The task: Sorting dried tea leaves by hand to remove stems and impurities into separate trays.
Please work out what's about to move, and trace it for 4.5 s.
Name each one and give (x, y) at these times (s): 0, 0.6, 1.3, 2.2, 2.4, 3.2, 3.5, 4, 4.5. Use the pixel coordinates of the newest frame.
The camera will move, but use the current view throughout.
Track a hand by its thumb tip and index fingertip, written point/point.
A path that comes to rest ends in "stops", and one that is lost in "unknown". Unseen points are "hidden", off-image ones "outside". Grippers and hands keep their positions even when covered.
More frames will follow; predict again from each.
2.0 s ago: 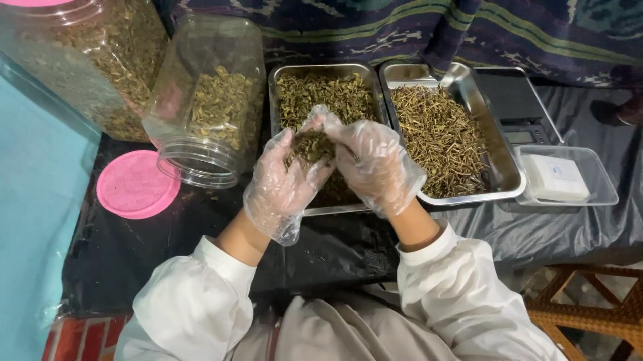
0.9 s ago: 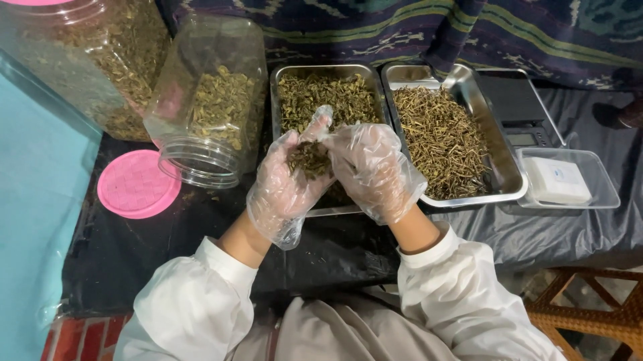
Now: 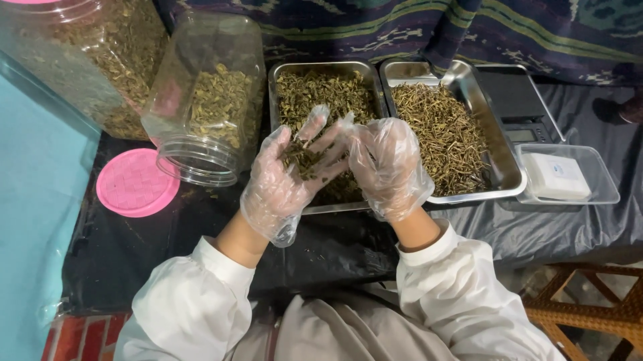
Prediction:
left hand: (288, 126)/(322, 112) (188, 178)/(191, 177) (215, 149)/(222, 134) (247, 146)/(233, 129) (231, 171)/(222, 167) (233, 158)/(230, 159) (232, 163)/(229, 172) (236, 208)/(244, 189) (318, 166)/(319, 156)
right hand: (348, 146)/(348, 134) (353, 140)/(359, 140) (372, 125)/(377, 128) (349, 135)/(354, 132) (345, 144)/(351, 136) (346, 141)/(350, 139) (347, 138)/(357, 143) (337, 148)/(337, 151) (345, 163)/(336, 153)

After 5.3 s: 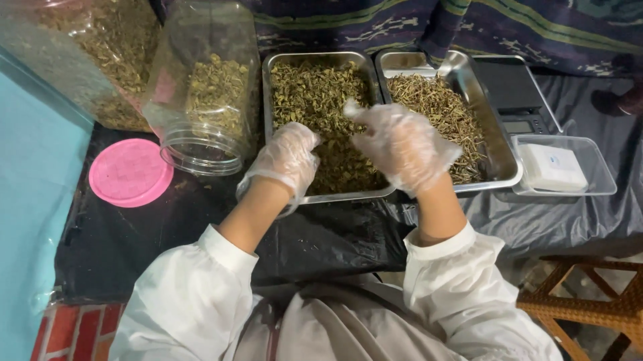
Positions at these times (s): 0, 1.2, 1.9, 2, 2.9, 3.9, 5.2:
handful of dried tea leaves: hidden (303, 126) (310, 128) (308, 127) (308, 130) (316, 141) (314, 138)
left hand: (323, 157)/(313, 140) (273, 107)/(303, 101) (278, 107)/(311, 105) (275, 106)/(310, 104) (273, 107)/(307, 104) (291, 114)/(327, 116) (292, 111)/(326, 113)
right hand: (440, 145)/(368, 118) (337, 105)/(329, 94) (337, 112)/(327, 99) (339, 111)/(327, 98) (337, 111)/(325, 109) (325, 120)/(311, 123) (338, 120)/(329, 120)

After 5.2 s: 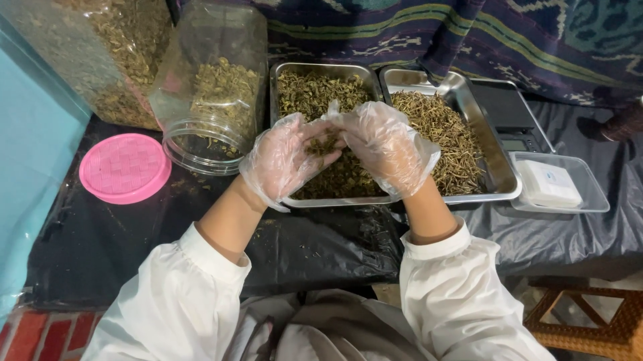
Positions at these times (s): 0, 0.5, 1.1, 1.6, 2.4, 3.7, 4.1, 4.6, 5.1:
handful of dried tea leaves: (321, 143) (300, 160) hidden hidden hidden hidden hidden hidden hidden
left hand: (301, 115)/(334, 120) (308, 139)/(310, 127) (212, 167)/(201, 158) (240, 104)/(238, 98) (218, 173)/(233, 141) (325, 188)/(317, 184) (322, 174)/(325, 167) (328, 137)/(339, 133) (330, 127)/(337, 130)
right hand: (347, 126)/(338, 126) (355, 125)/(353, 125) (358, 197)/(367, 197) (368, 201)/(368, 193) (356, 208)/(368, 199) (360, 212)/(367, 197) (360, 214)/(365, 197) (361, 218)/(365, 201) (366, 217)/(366, 194)

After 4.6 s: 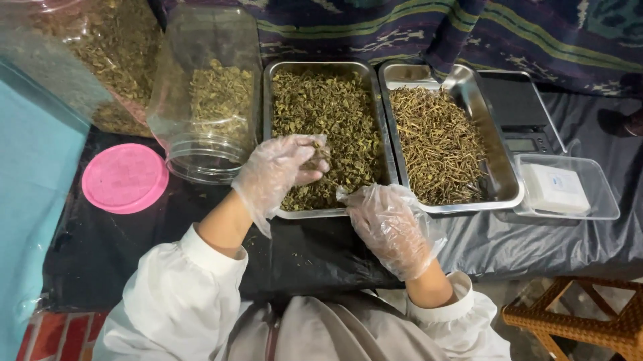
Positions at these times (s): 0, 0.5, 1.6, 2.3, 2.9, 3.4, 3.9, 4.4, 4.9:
left hand: (313, 149)/(326, 143) (315, 140)/(324, 140) (312, 145)/(325, 142) (213, 187)/(208, 170) (224, 117)/(203, 131) (210, 171)/(203, 165) (319, 173)/(334, 161) (354, 172)/(361, 151) (328, 142)/(321, 141)
right hand: (355, 220)/(360, 202) (357, 222)/(359, 197) (348, 220)/(357, 198) (353, 220)/(356, 197) (352, 220)/(361, 193) (350, 218)/(359, 194) (350, 213)/(357, 195) (378, 195)/(386, 168) (381, 189)/(383, 156)

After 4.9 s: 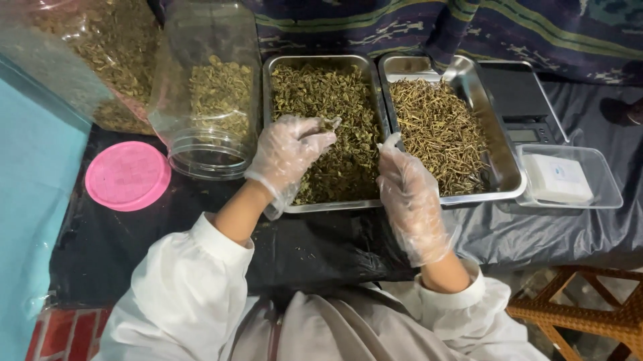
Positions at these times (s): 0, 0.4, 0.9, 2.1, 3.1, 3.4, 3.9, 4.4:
handful of dried tea leaves: (321, 127) (310, 139) (318, 138) (295, 138) (301, 141) (301, 143) (307, 145) (310, 146)
left hand: (328, 133)/(321, 132) (316, 130)/(311, 131) (312, 133)/(317, 127) (266, 108)/(300, 107) (268, 112)/(305, 110) (271, 112)/(309, 112) (274, 112)/(316, 114) (274, 116)/(316, 120)
right hand: (382, 179)/(384, 146) (365, 163)/(342, 115) (327, 133)/(297, 141) (360, 135)/(368, 154) (349, 114)/(333, 116) (349, 109)/(325, 111) (329, 117)/(305, 107) (338, 116)/(320, 110)

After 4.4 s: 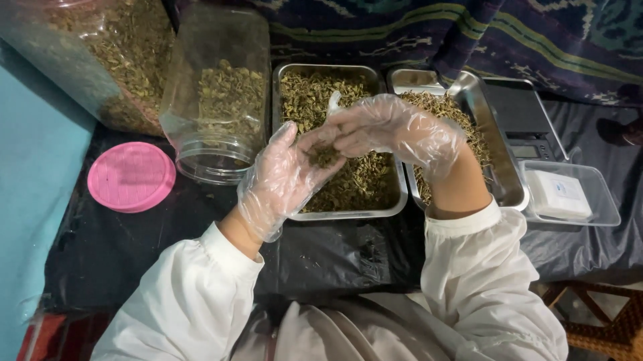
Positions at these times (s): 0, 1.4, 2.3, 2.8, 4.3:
handful of dried tea leaves: (323, 154) (324, 163) (326, 169) (325, 169) (313, 148)
left hand: (289, 123)/(329, 129) (284, 118)/(339, 122) (284, 120)/(335, 131) (286, 122)/(334, 132) (276, 114)/(313, 113)
right hand: (354, 126)/(336, 120) (326, 140)/(324, 143) (335, 143)/(334, 148) (339, 137)/(337, 152) (351, 162)/(354, 166)

